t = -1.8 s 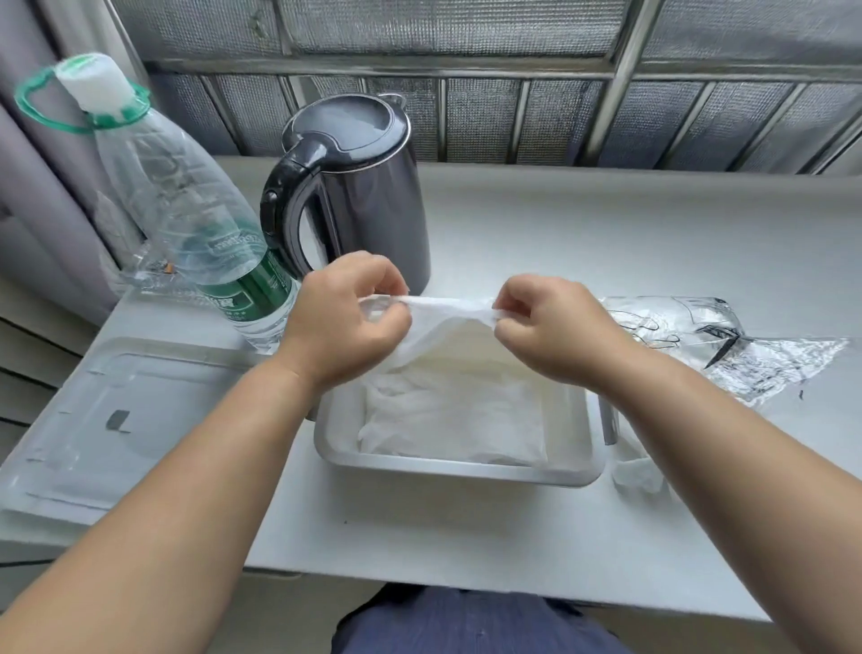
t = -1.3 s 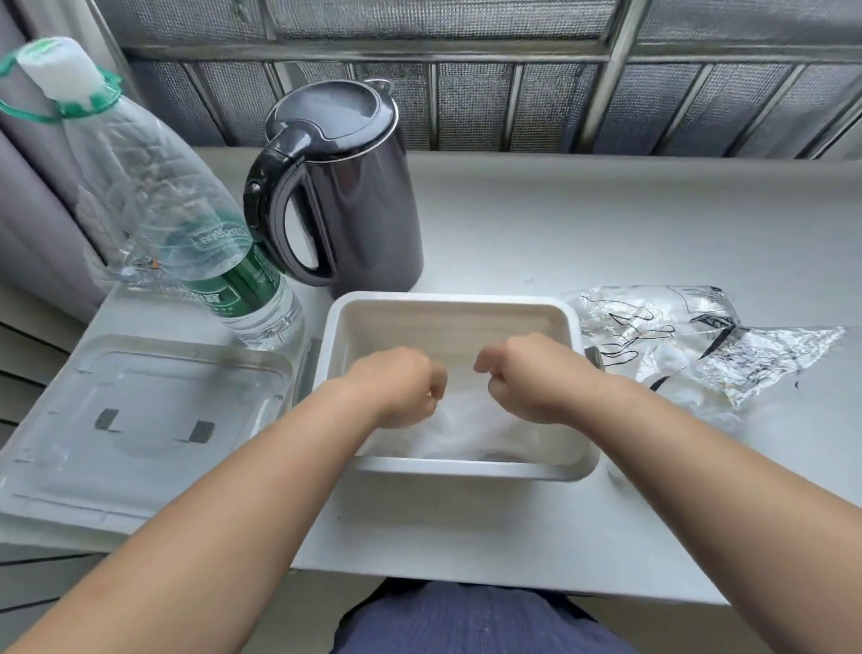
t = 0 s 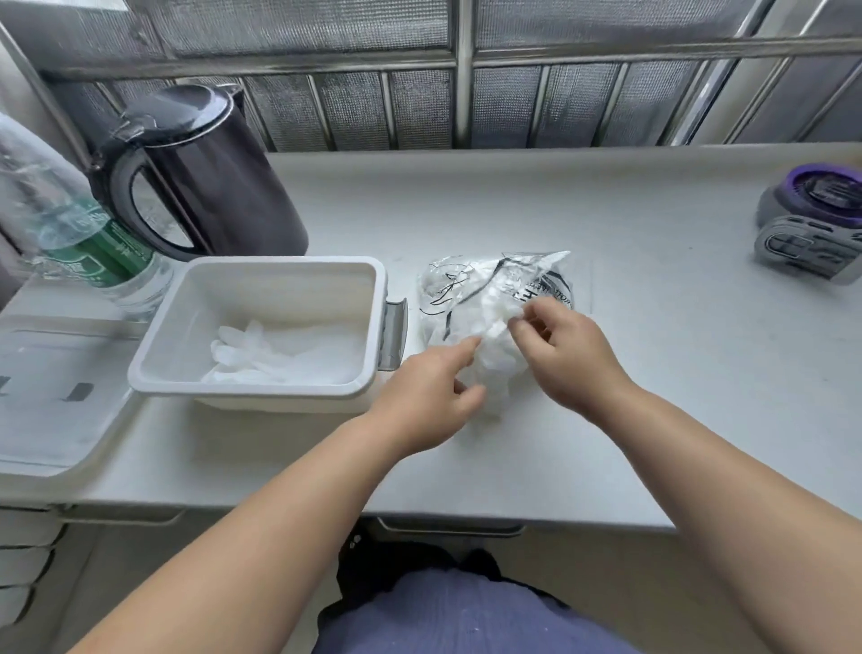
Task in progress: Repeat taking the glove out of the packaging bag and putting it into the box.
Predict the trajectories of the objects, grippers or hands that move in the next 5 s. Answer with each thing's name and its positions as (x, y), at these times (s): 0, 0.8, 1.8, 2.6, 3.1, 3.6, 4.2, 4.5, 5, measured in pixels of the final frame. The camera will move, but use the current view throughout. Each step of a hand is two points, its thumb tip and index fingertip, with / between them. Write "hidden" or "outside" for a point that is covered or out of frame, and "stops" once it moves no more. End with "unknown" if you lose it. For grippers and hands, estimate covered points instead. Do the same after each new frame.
clear printed packaging bag: (498, 299) (515, 295) (515, 295) (515, 295) (515, 295) (515, 295) (515, 295) (515, 295) (507, 306)
white disposable glove: (493, 345) (446, 317) (176, 241) (263, 354) stops
white disposable glove: hidden hidden hidden hidden hidden hidden (476, 362) (495, 347) (477, 341)
left hand: (482, 380)/(488, 328) (443, 292)/(442, 308) (206, 274)/(254, 260) (273, 298)/(291, 285) (346, 311)/(363, 308) (442, 345)/(455, 333) (461, 389)/(468, 344) (494, 380)/(481, 326) (468, 324)/(462, 361)
right hand: (512, 315)/(519, 338) (442, 284)/(439, 273) (168, 186)/(172, 195) (335, 294)/(342, 277) (401, 297)/(401, 317) (469, 397)/(492, 368) (484, 354)/(508, 375) (493, 328)/(487, 349) (484, 384)/(465, 355)

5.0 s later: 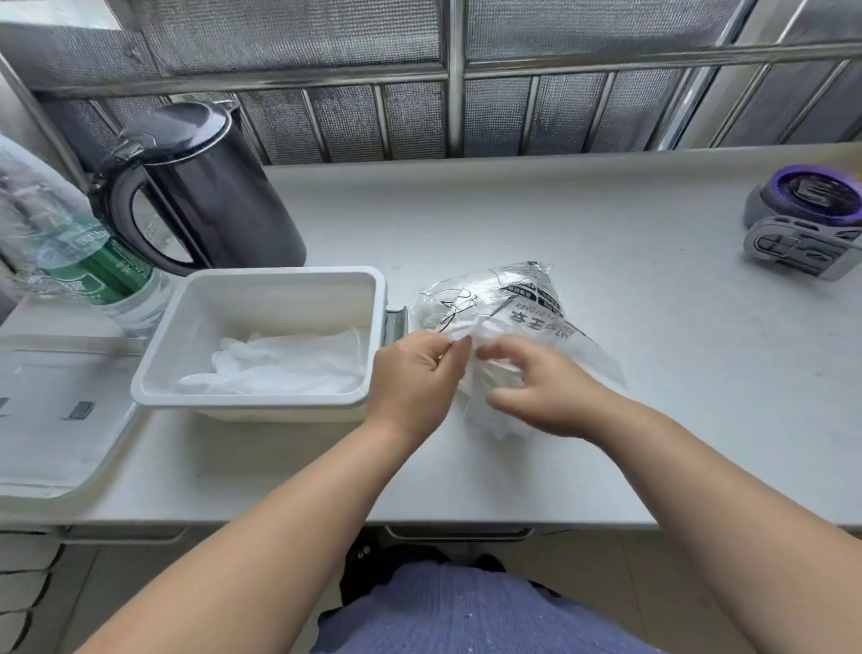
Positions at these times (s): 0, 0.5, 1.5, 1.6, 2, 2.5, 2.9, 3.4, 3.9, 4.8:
clear printed packaging bag: (505, 313) (499, 317) (442, 302) (442, 302) (442, 302) (442, 302) (442, 302) (442, 302) (442, 302) (505, 294)
white disposable glove: (478, 348) (346, 301) (239, 291) (240, 293) (219, 307) (238, 296) (285, 363) (300, 368) (277, 365) (277, 365)
left hand: (470, 333)/(464, 369) (305, 274)/(326, 276) (194, 291)/(203, 276) (162, 263)/(174, 257) (179, 270)/(260, 266) (203, 283)/(188, 283) (266, 320)/(288, 312) (272, 363)/(266, 380) (430, 349)/(442, 348) (471, 366)/(463, 348)
right hand: (487, 391)/(467, 362) (514, 352)/(495, 342) (280, 268)/(273, 278) (255, 261)/(242, 265) (191, 259)/(170, 279) (268, 266)/(244, 263) (325, 279)/(342, 244) (320, 299)/(316, 290) (477, 353)/(486, 319) (503, 316)/(505, 303)

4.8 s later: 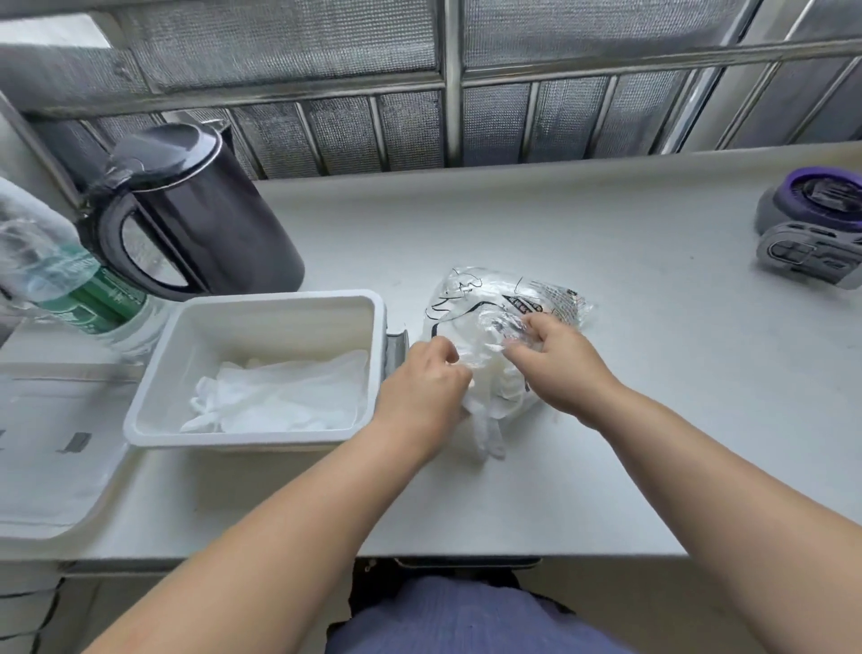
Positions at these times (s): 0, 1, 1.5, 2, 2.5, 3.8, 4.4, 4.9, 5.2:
clear printed packaging bag: (505, 317) (473, 325) stops
white disposable glove: (482, 371) (256, 324) (204, 340) (212, 334) (242, 389) stops
white disposable glove: hidden (408, 473) (408, 473) (408, 473) (408, 473) (408, 473) (376, 420) (262, 384) (239, 354)
left hand: (471, 391)/(463, 371) (248, 276)/(275, 294) (232, 290)/(243, 306) (224, 333)/(227, 324) (223, 361)/(229, 319) (336, 422)/(351, 420) (369, 421)/(381, 377) (236, 327)/(282, 334) (197, 310)/(244, 302)
right hand: (503, 338)/(505, 323) (325, 283)/(325, 298) (294, 333)/(233, 297) (301, 284)/(292, 304) (338, 357)/(332, 376) (376, 456)/(385, 432) (343, 351)/(360, 380) (281, 424)/(276, 420) (258, 382)/(275, 374)

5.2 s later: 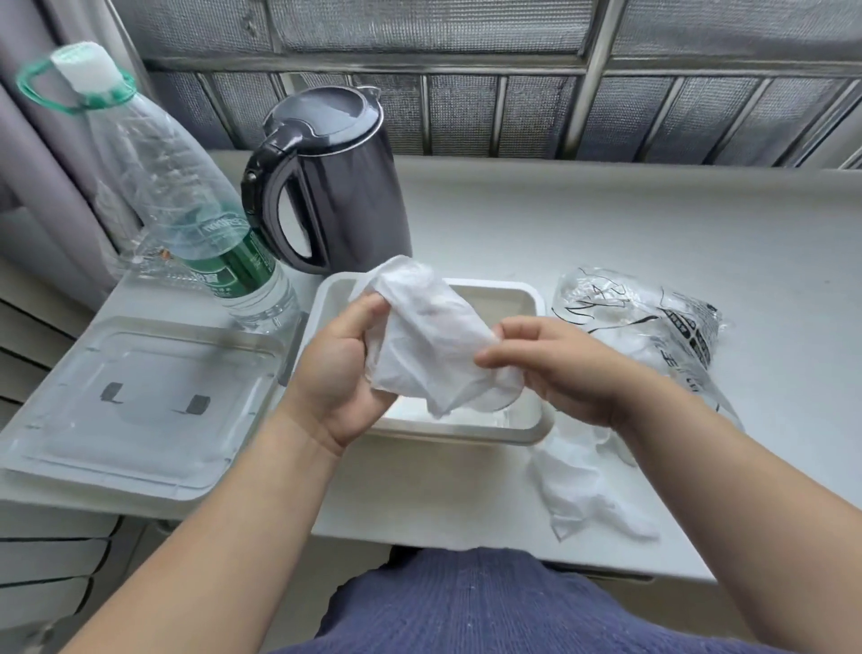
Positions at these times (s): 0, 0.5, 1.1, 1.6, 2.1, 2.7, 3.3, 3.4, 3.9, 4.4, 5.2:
white disposable glove: (434, 340) (421, 381) (424, 383) (405, 376) (405, 376) (405, 376) (405, 376) (405, 376) (405, 376) (405, 376) hidden
white disposable glove: (582, 488) (582, 488) (582, 488) (582, 488) (564, 455) (494, 346) (480, 342) (481, 336) (467, 319) (458, 311) (412, 374)
left hand: (398, 290)/(434, 286) (367, 335)/(361, 284) (398, 377)/(409, 383) (520, 403)/(516, 384) (527, 389)/(521, 384) (514, 350)/(521, 329) (473, 317)/(482, 306) (448, 294)/(458, 294) (427, 272)/(428, 266) (422, 290)/(479, 332) (389, 351)/(403, 334)
right hand: (466, 372)/(487, 366) (464, 342)/(466, 285) (459, 359)/(436, 338) (559, 418)/(570, 439) (572, 416)/(578, 435) (549, 326)/(553, 307) (494, 332)/(484, 321) (514, 308)/(504, 289) (455, 288)/(447, 291) (482, 255)/(448, 245) (455, 327)/(450, 301)

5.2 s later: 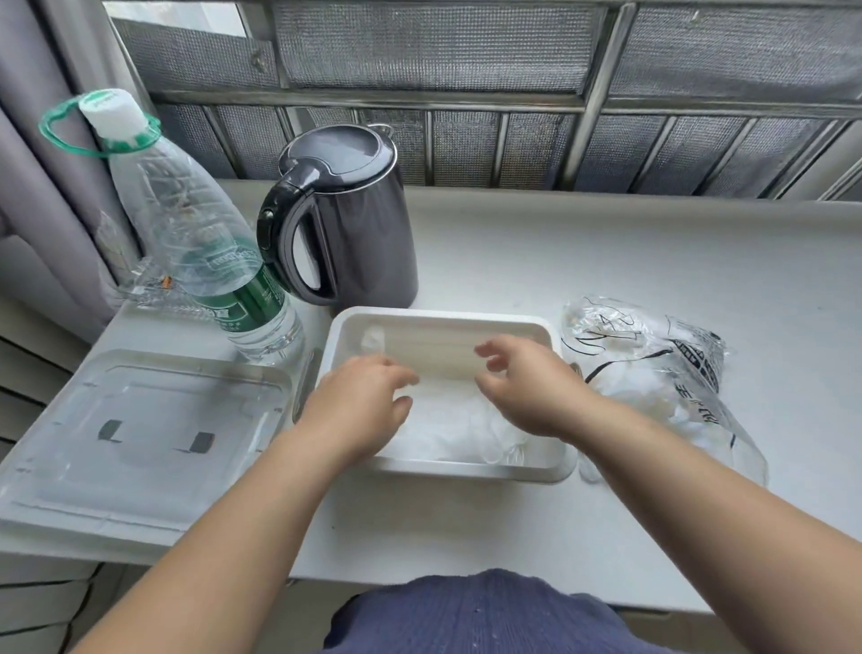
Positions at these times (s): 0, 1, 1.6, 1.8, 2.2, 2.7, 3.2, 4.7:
clear printed packaging bag: (657, 375) (657, 375) (670, 376) (660, 392) stops
white disposable glove: hidden hidden (618, 419) (635, 434) (679, 408) (585, 372) (434, 358) (431, 365)
left hand: (408, 391)/(420, 372) (518, 413)/(523, 395) (581, 473)/(555, 439) (590, 466)/(558, 430) (625, 439)/(614, 383) (549, 352)/(553, 341) (421, 309)/(445, 307) (370, 328)/(371, 346)
right hand: (477, 367)/(469, 339) (609, 452)/(588, 450) (639, 405)/(626, 410) (636, 417)/(645, 437) (683, 325)/(697, 356) (612, 259)/(610, 276) (442, 417)/(445, 364) (506, 325)/(500, 344)

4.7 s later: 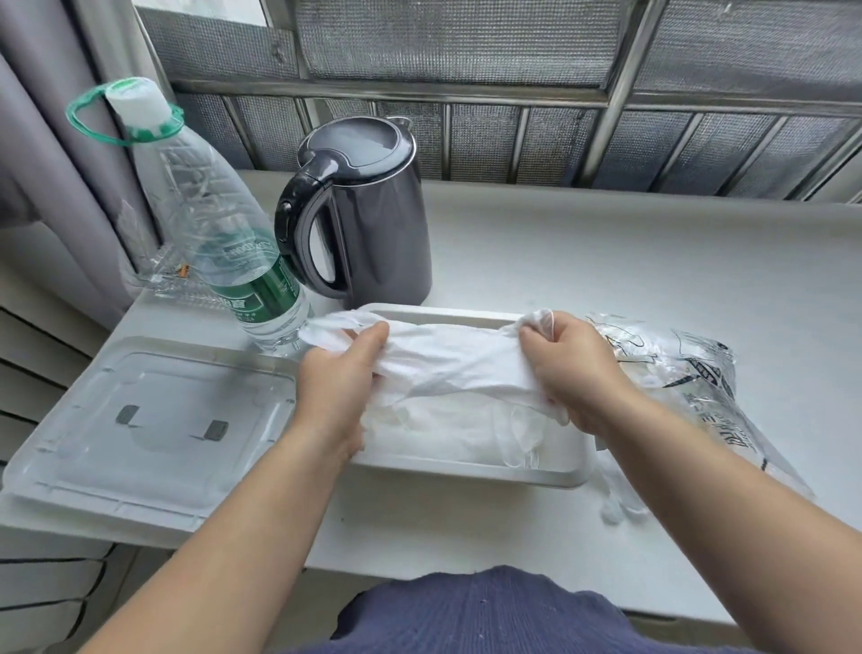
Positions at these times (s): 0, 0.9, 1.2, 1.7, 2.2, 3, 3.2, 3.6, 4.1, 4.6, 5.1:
clear printed packaging bag: (680, 384) (680, 384) (680, 384) (680, 384) (680, 384) (720, 398) (703, 402) (703, 392) stops
white disposable glove: (444, 359) (451, 400) (464, 418) (459, 429) (492, 372) (492, 372) (492, 372) (492, 372) (492, 372) hidden hidden
white disposable glove: hidden hidden hidden hidden hidden (653, 464) (653, 464) (646, 463) (678, 461) (554, 487) (471, 382)
left hand: (385, 320)/(386, 338) (404, 343)/(382, 355) (410, 372)/(417, 350) (427, 419)/(420, 402) (492, 450)/(531, 445) (592, 444)/(607, 420) (640, 484)/(644, 473) (604, 499)/(617, 490) (650, 451)/(647, 445) (568, 413)/(606, 408) (430, 369)/(442, 368)
right hand: (521, 321)/(515, 340) (511, 364)/(499, 358) (537, 376)/(507, 347) (498, 408)/(486, 398) (655, 476)/(644, 486) (679, 436)/(687, 463) (667, 454)/(668, 435) (641, 475)/(654, 506) (716, 361)/(689, 364) (557, 370)/(530, 316) (515, 372)/(546, 368)

